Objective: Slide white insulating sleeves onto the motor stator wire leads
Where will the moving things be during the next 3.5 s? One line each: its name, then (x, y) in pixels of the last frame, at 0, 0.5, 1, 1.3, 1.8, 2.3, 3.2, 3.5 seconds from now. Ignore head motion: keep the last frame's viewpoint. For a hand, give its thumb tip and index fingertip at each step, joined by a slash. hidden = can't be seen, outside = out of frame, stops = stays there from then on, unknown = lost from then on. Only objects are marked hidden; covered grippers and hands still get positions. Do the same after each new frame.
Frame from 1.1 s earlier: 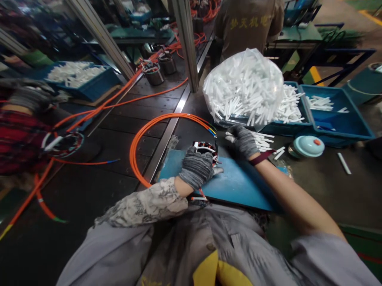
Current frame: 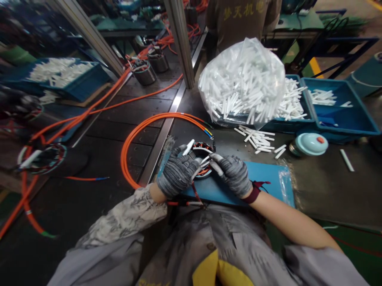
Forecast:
white insulating sleeve: (214, 160) (218, 153) (214, 153) (222, 156) stops
white insulating sleeve: hidden hidden hidden hidden (245, 147) (233, 181) (221, 186) (208, 185)
left hand: (198, 167)/(202, 164) (205, 157)/(209, 158) (206, 158)/(208, 160) (194, 201)/(202, 188) (197, 181)/(197, 175) (199, 179)/(199, 175) (195, 189)/(200, 183) (195, 190)/(202, 186)
right hand: (211, 163)/(210, 155) (219, 153)/(215, 158) (208, 160)/(202, 156) (237, 144)/(232, 140) (243, 149)/(239, 143) (229, 183)/(226, 175) (221, 190)/(216, 183) (208, 183)/(206, 193)

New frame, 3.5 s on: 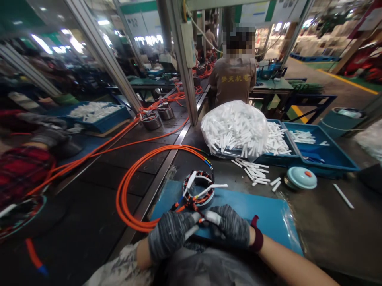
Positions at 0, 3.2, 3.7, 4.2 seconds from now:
motor stator with orange leads: (199, 189) (95, 220) (95, 220) hidden
right hand: (206, 215)/(204, 228) (239, 223)/(235, 212) (219, 217)/(216, 190) (232, 192)/(226, 186)

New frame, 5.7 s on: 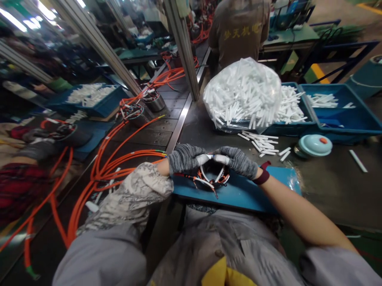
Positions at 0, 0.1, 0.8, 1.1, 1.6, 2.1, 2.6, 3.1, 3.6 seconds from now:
motor stator with orange leads: (213, 171) (212, 170) (212, 164) (212, 154) (212, 152) (211, 151) (210, 150) stops
white insulating sleeve: hidden hidden hidden hidden hidden (254, 139) (237, 154) (219, 150) (225, 150)
left hand: (207, 157)/(206, 158) (208, 157)/(205, 157) (215, 143)/(213, 144) (210, 165)/(210, 147) (211, 166)/(213, 150) (213, 155)/(213, 147) (210, 150)/(212, 149) (209, 150)/(209, 150) (208, 180)/(208, 179)
right hand: (213, 157)/(209, 157) (211, 156)/(209, 157) (229, 153)/(225, 149) (266, 153)/(265, 150) (272, 151)/(272, 148) (254, 143)/(253, 141) (235, 152)/(234, 154) (214, 149)/(211, 147) (244, 134)/(245, 126)

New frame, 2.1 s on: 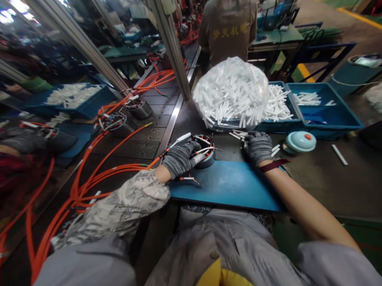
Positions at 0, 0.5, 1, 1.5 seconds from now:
white insulating sleeve: (245, 138) (227, 153) (210, 150) (216, 150)
left hand: (204, 155)/(204, 147) (200, 150)/(202, 149) (200, 151)/(200, 150) (200, 181)/(200, 180)
right hand: (244, 142)/(244, 140) (225, 152)/(224, 153) (205, 149)/(201, 147) (235, 133)/(235, 125)

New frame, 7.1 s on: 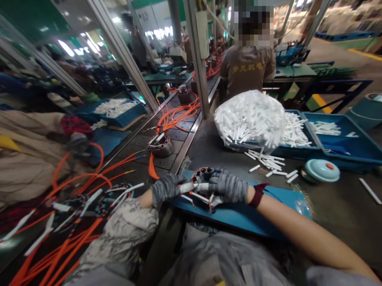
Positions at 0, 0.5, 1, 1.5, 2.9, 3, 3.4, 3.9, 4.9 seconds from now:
motor stator with orange leads: (206, 185) (212, 186) (210, 186) (211, 187) (215, 174) (213, 175) stops
white insulating sleeve: hidden hidden hidden hidden hidden hidden (241, 169) (236, 177) (227, 180)
left hand: (191, 183)/(187, 187) (213, 177)/(214, 173) (195, 175)/(202, 173) (204, 174)/(204, 172) (227, 176)/(224, 155) (219, 182)/(220, 167) (208, 180)/(211, 178) (208, 181)/(213, 182) (210, 183)/(218, 179)
right hand: (207, 206)/(193, 188) (226, 181)/(217, 173) (205, 173)/(210, 179) (211, 177)/(213, 173) (243, 140)/(240, 138) (245, 140)/(242, 137) (240, 169)/(238, 164) (236, 181)/(230, 174) (227, 182)/(228, 185)

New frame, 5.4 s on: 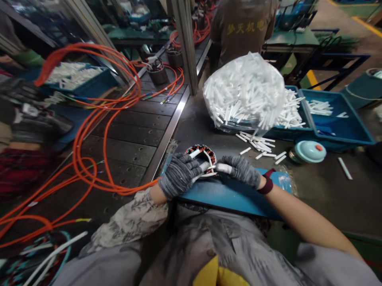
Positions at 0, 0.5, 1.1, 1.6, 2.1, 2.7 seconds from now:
white insulating sleeve: (217, 166) (227, 155) stops
white insulating sleeve: hidden (237, 120) (245, 144) (239, 179) (229, 185) (215, 191)
left hand: (200, 172)/(210, 166) (168, 191)/(180, 186) (222, 191)/(221, 183) (202, 186)/(205, 181) (201, 194)/(206, 187) (197, 194)/(205, 189)
right hand: (216, 167)/(220, 174) (239, 126)/(234, 123) (244, 151)/(238, 138) (237, 180)/(233, 176) (230, 193)/(223, 184) (219, 191)/(217, 198)

